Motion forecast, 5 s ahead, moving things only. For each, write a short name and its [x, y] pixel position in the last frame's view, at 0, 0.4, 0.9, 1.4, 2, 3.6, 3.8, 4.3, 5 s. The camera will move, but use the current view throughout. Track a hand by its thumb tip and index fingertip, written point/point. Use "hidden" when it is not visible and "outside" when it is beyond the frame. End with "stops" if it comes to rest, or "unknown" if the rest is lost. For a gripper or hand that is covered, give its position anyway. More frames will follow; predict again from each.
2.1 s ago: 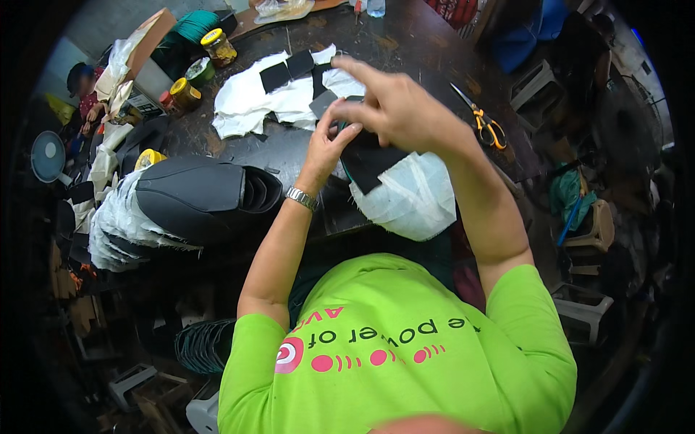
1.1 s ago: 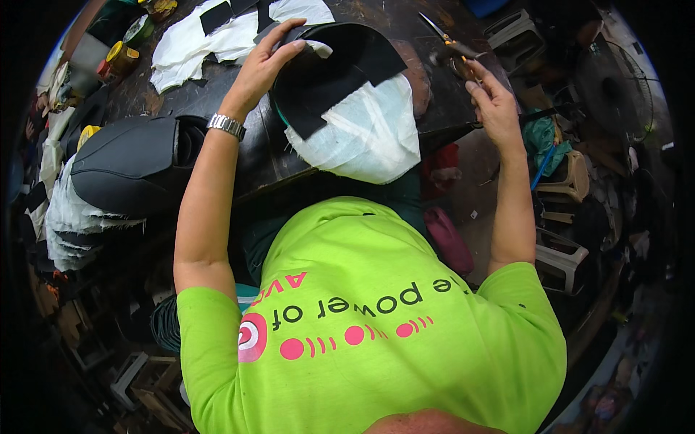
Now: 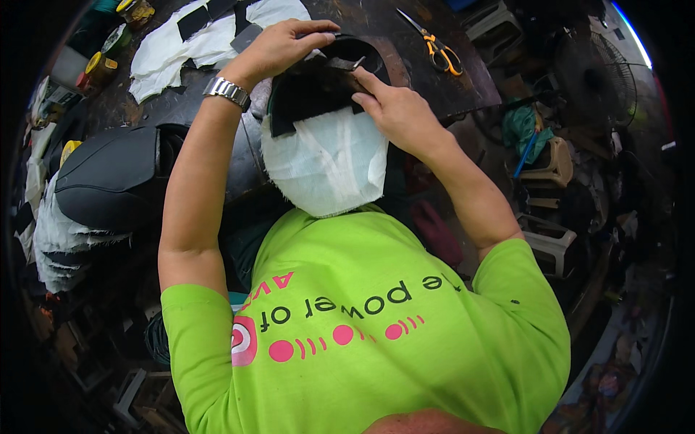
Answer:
hammer with wooden handle: [356, 76] [374, 106] [376, 77] [423, 86] [362, 101] [354, 66] [358, 82] [391, 84] [390, 112]
black shoe upper with white lining: [324, 119] [319, 127] [320, 130] [338, 117] [352, 114] [335, 105] [328, 111] [313, 122] [306, 122]
left hand: [329, 39]/[335, 31] [335, 42]/[331, 33] [346, 45]/[336, 40] [331, 30]/[333, 21] [295, 64]/[299, 38] [298, 47]/[304, 29] [297, 46]/[300, 32] [322, 40]/[303, 38] [320, 42]/[311, 33]
right hand: [358, 98]/[352, 76] [380, 119]/[378, 91] [374, 94]/[376, 71] [415, 112]/[418, 89] [366, 126]/[362, 100] [354, 90]/[352, 61] [360, 96]/[356, 67] [383, 109]/[383, 84] [388, 125]/[391, 103]

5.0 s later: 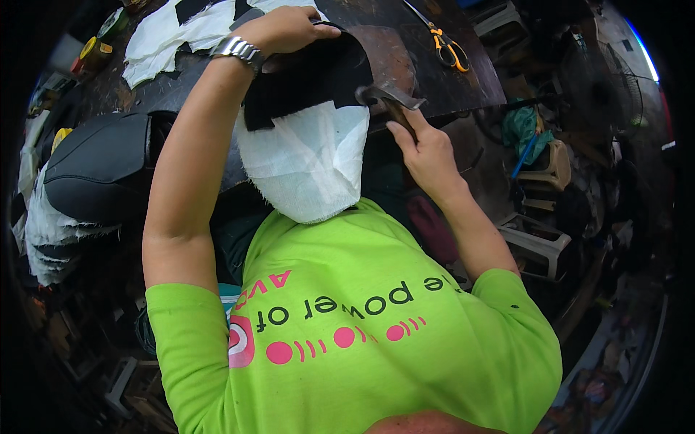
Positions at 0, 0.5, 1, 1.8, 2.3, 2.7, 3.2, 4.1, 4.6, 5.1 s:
hammer with wooden handle: [395, 109] [356, 96] [372, 89] [358, 45] [434, 78] [422, 74] [436, 89] stops
black shoe upper with white lining: [306, 114] [358, 70] [350, 74] [346, 87] [342, 74] [313, 93] [308, 82] [145, 137] [166, 174] [200, 108]
stack of black shoe uppers: [89, 182] [89, 182] [89, 182] [89, 182] [89, 182] [89, 182] [89, 182] [61, 238] hidden hidden
left hand: [325, 32]/[316, 22] [300, 21]/[293, 5] [297, 35]/[293, 10] [315, 24]/[309, 16] outside [333, 168]/[365, 162] [256, 155]/[249, 133] [106, 138]/[93, 125] [69, 221]/[47, 223] [253, 219]/[245, 217]
right hand: [392, 121]/[396, 99] [355, 112]/[356, 87] [367, 121]/[368, 89] [358, 64]/[361, 40] [430, 97]/[436, 79] [422, 88]/[428, 68] [305, 176]/[295, 152] [247, 147]/[228, 144] [215, 137]/[183, 81] [220, 125]/[199, 62]

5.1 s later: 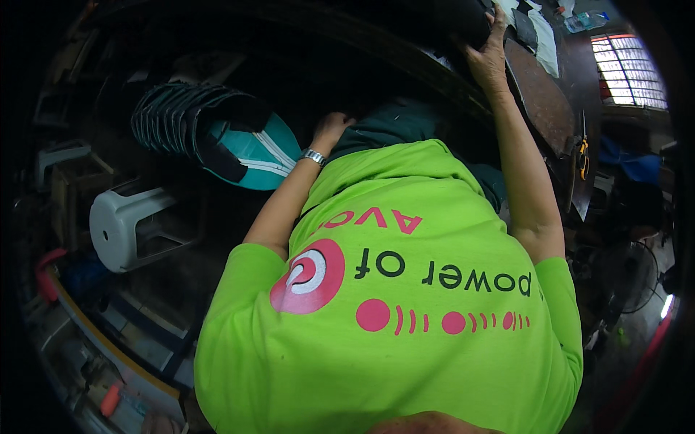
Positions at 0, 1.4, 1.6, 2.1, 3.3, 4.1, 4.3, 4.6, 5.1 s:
black shoe upper with white lining: [456, 16] [437, 5] [434, 0] outside outside outside outside outside outside
right hand: [453, 38]/[500, 5] [451, 45]/[473, 19] [452, 46]/[473, 20] [452, 46]/[472, 19] [441, 52]/[462, 24] [436, 48]/[458, 21] [436, 49]/[458, 22] [436, 48]/[457, 21] [439, 47]/[478, 19]

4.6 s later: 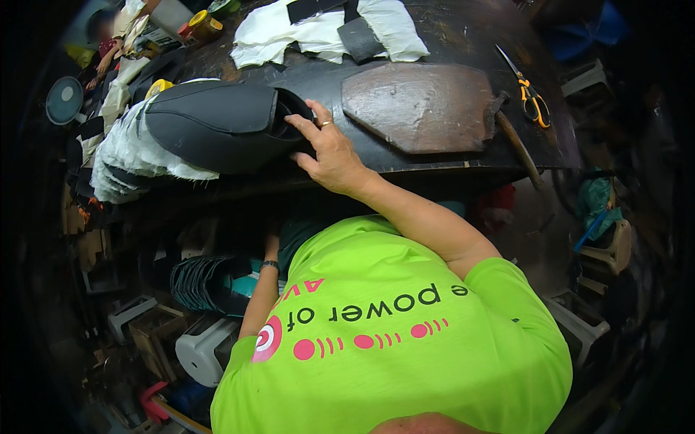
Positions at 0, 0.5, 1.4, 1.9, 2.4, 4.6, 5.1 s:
stack of teal shoe uppers: [206, 284] [206, 284] [206, 284] [206, 284] [206, 284] [227, 293] [156, 321]
teal shoe upper with white tape: [245, 285] [245, 285] [245, 285] hidden hidden [275, 295] [234, 324]
right hand: [297, 156]/[289, 118] [295, 157]/[297, 103] [299, 127]/[284, 80] [363, 57]/[360, 35] [382, 57]/[380, 40] [250, 274]/[240, 254] [201, 294]/[179, 276]

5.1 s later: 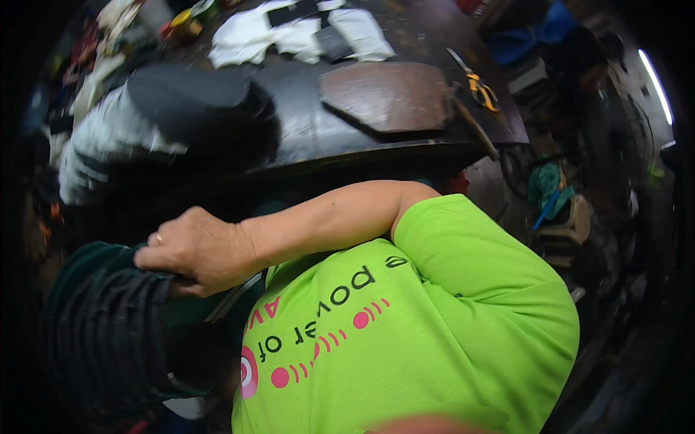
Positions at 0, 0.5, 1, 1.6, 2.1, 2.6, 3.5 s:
black shoe upper with white lining: [195, 109] [195, 109] [195, 109] [195, 109] [174, 109] stops
stack of black shoe uppers: [130, 136] [130, 136] [130, 136] [130, 136] [120, 126] [129, 124] [129, 124]
stack of teal shoe uppers: [125, 331] [416, 11] [425, 31] [430, 23] stops
teal shoe upper with white tape: [212, 325] [493, 66] [461, 80] [462, 52] [462, 52] [466, 50] [397, 75]
left hand: [117, 329]/[110, 308] outside [407, 36]/[394, 32] [131, 186]/[111, 182] [115, 197]/[104, 197] [385, 128]/[397, 113] [350, 103]/[351, 71]
right hand: [177, 286]/[153, 262] [483, 13]/[479, 3] [460, 46]/[467, 43] [286, 112]/[278, 49] [234, 157]/[231, 83] [441, 73]/[456, 51] [390, 129]/[388, 99]

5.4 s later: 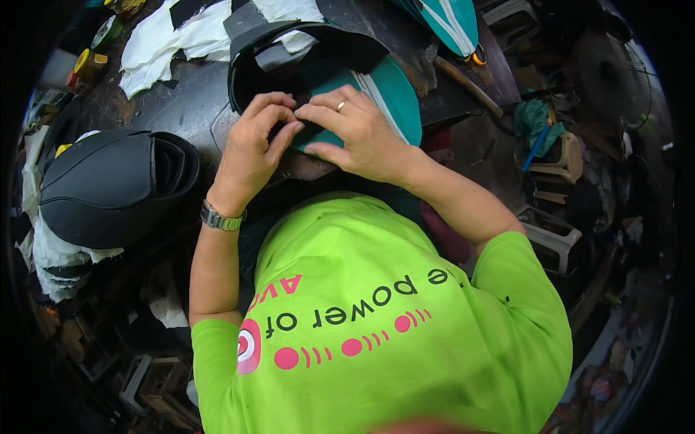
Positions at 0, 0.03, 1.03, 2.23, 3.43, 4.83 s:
teal shoe upper with white tape: [326, 87] [325, 86] [322, 88] [322, 94] [326, 87] [307, 99]
orange-handled scissors: [478, 55] [478, 55] [478, 55] [474, 55] [477, 58] [350, 44]
left hand: [298, 129]/[291, 120] [297, 126]/[289, 118] [281, 114]/[283, 105] [304, 129]/[301, 120] [389, 177]/[403, 126] [355, 109]/[346, 88]
right hand: [317, 147]/[305, 113] [313, 147]/[303, 113] [310, 141]/[304, 101] [458, 52]/[473, 32] [483, 68]/[487, 60] [374, 73]/[381, 54]

